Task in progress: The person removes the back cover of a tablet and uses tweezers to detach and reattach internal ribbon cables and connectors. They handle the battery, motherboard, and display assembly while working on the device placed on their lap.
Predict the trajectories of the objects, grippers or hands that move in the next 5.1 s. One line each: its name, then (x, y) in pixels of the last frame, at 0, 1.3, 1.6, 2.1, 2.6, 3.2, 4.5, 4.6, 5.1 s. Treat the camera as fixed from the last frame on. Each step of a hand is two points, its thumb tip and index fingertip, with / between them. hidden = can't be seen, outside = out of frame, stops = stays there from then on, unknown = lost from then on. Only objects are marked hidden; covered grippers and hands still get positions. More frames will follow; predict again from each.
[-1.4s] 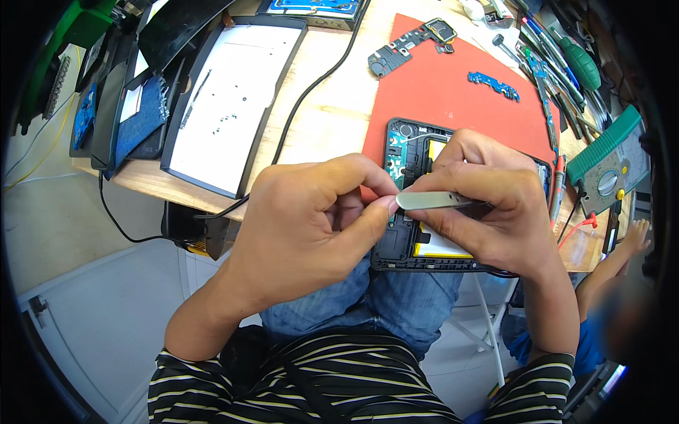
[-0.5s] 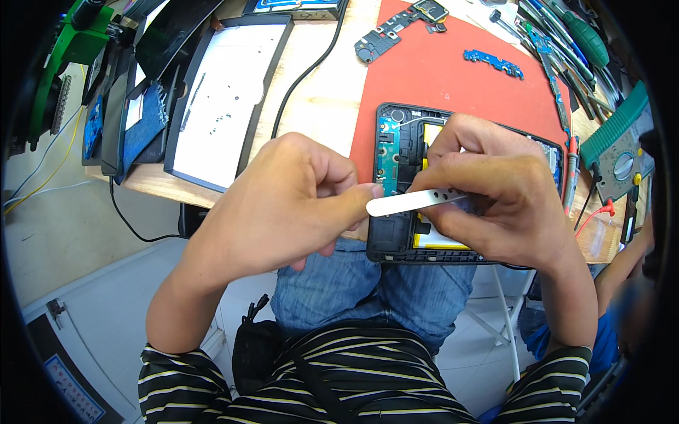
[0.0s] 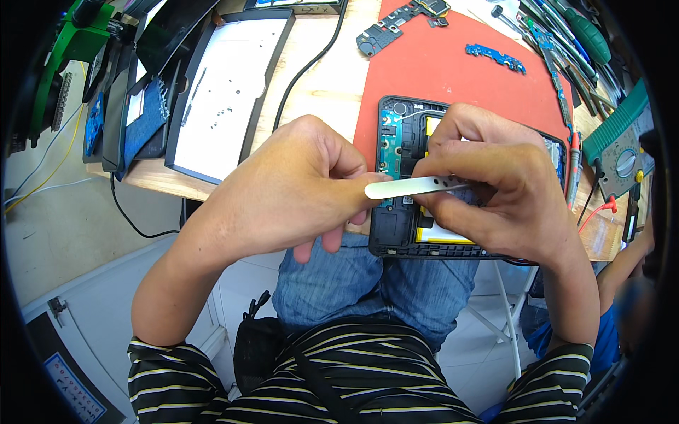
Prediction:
metal tweezers: (422, 185) (423, 165) (425, 170) (414, 146) (420, 156) stops
right hand: (446, 197)/(428, 179) (432, 188)/(431, 172) (431, 196)/(430, 172) (424, 184)/(431, 172) (433, 194)/(432, 173) (434, 191)/(429, 173) (434, 191)/(429, 173) (433, 192)/(427, 172) (441, 191)/(429, 177)

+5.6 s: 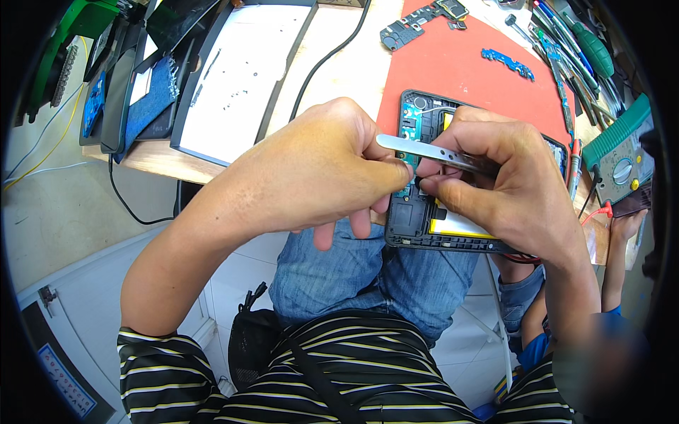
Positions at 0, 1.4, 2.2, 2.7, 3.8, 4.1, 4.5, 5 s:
metal tweezers: (437, 154) (388, 151) (383, 126) (373, 120) (430, 150) (427, 145) stops
left hand: (406, 176)/(385, 199) (390, 175)/(370, 195) (381, 153)/(346, 180) (368, 147)/(345, 171) (403, 174)/(374, 205) (398, 171)/(373, 206) stops
right hand: (448, 186)/(437, 172) (421, 186)/(431, 169) (402, 165)/(407, 149) (392, 161)/(388, 132) (452, 181)/(443, 172) (449, 179)/(439, 170) stops

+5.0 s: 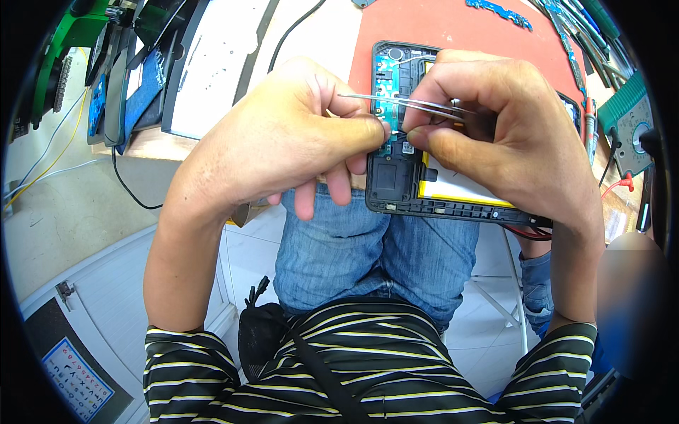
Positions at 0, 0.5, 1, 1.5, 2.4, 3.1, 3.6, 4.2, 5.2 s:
metal tweezers: (406, 102) (408, 104) (407, 103) (409, 91) (410, 79) (410, 80) (409, 80) (409, 81) outside
thin black antenna cable: (401, 132) (402, 133) (402, 134) hidden hidden hidden hidden hidden (425, 60)
left hand: (381, 132)/(356, 170) (386, 131)/(357, 171) (387, 132)/(361, 165) (388, 134)/(355, 168) (387, 146)/(354, 171) (388, 144)/(358, 171) (388, 145)/(355, 170) (397, 135)/(359, 167) (378, 62)/(369, 78)
right hand: (437, 137)/(425, 129) (435, 138)/(426, 127) (435, 140)/(426, 129) (426, 129)/(430, 123) (408, 122)/(425, 123) (409, 123)/(426, 127) (407, 123)/(422, 128) (410, 119)/(427, 123) (460, 23)/(467, 44)

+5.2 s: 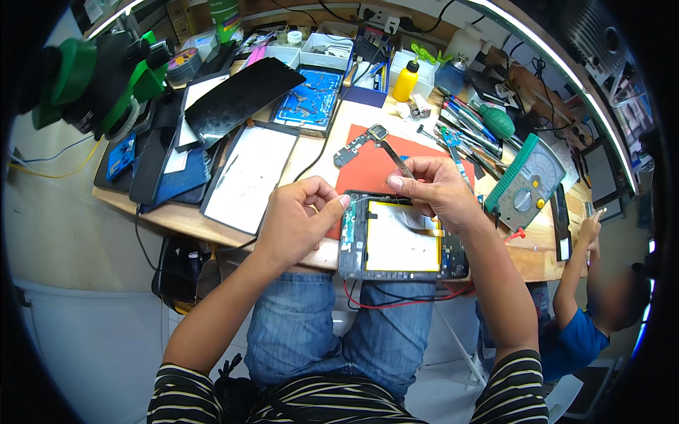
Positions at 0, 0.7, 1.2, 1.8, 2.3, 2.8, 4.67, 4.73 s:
metal tweezers: (397, 161) (396, 163) (417, 154) (401, 175) (400, 177) (401, 176) stops
thin black antenna cable: (369, 198) (383, 198) (384, 181) (378, 196) stops
left hand: (345, 200)/(339, 208) (380, 216)/(375, 204) (378, 204)/(374, 203) (367, 199)/(370, 181) (368, 202)/(367, 189) (366, 201)/(368, 188) (361, 192)/(362, 194) (363, 194)/(362, 194)
right hand: (388, 177)/(392, 187) (386, 176)/(383, 183) (392, 178)/(389, 165) (385, 195)/(383, 193) (383, 198)/(384, 196) stops

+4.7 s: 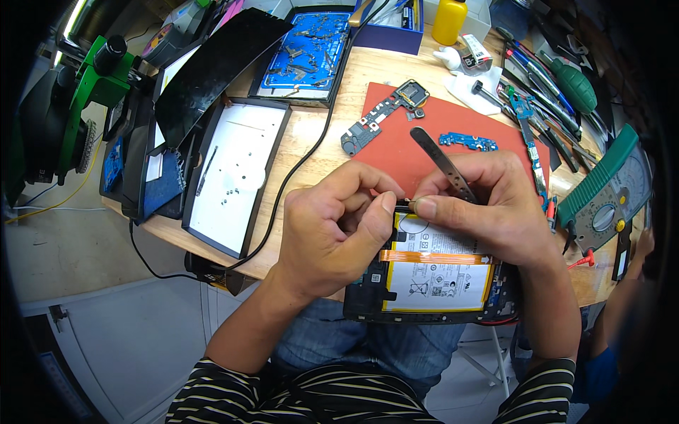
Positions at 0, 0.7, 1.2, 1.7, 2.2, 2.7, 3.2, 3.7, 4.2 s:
metal tweezers: (445, 166) (445, 166) (442, 169) (440, 167) (442, 166) (461, 158) (426, 205) (402, 240) (405, 248)
thin black antenna cable: (403, 204) (408, 206) (407, 208) (404, 207) (408, 206) (416, 206) (388, 244) (380, 255) (377, 259)
left hand: (386, 200)/(387, 195) (395, 207)/(393, 200) (392, 210)/(388, 206) (391, 207)/(388, 210) (397, 205)/(392, 210) (394, 221)/(389, 211) (366, 253)/(363, 246) (351, 251)/(344, 240) (361, 257)/(339, 269)
right hand: (417, 207)/(421, 209) (417, 207)/(421, 209) (416, 209)/(420, 213) (413, 210)/(415, 206) (416, 206)/(417, 207) (425, 214)/(421, 200) (397, 249)/(396, 237) (395, 263)/(397, 257) (394, 264)/(395, 258)

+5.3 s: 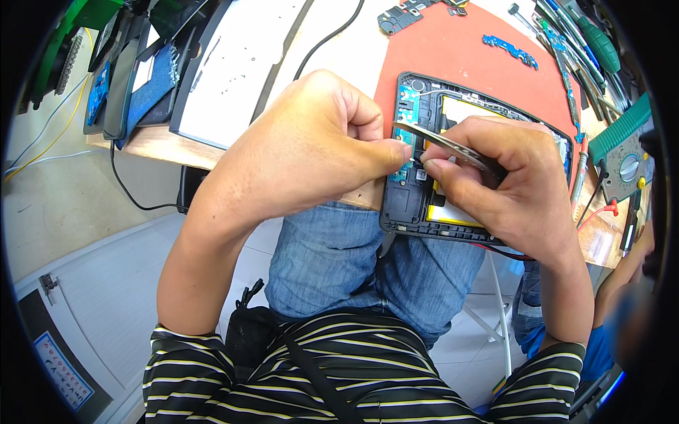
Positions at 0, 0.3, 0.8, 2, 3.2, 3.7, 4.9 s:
left hand: (401, 154)/(383, 168) (402, 154)/(382, 166) (406, 153)/(377, 169) (406, 153)/(387, 165) (405, 152)/(369, 172) (406, 152)/(381, 170) (408, 153)/(387, 165)

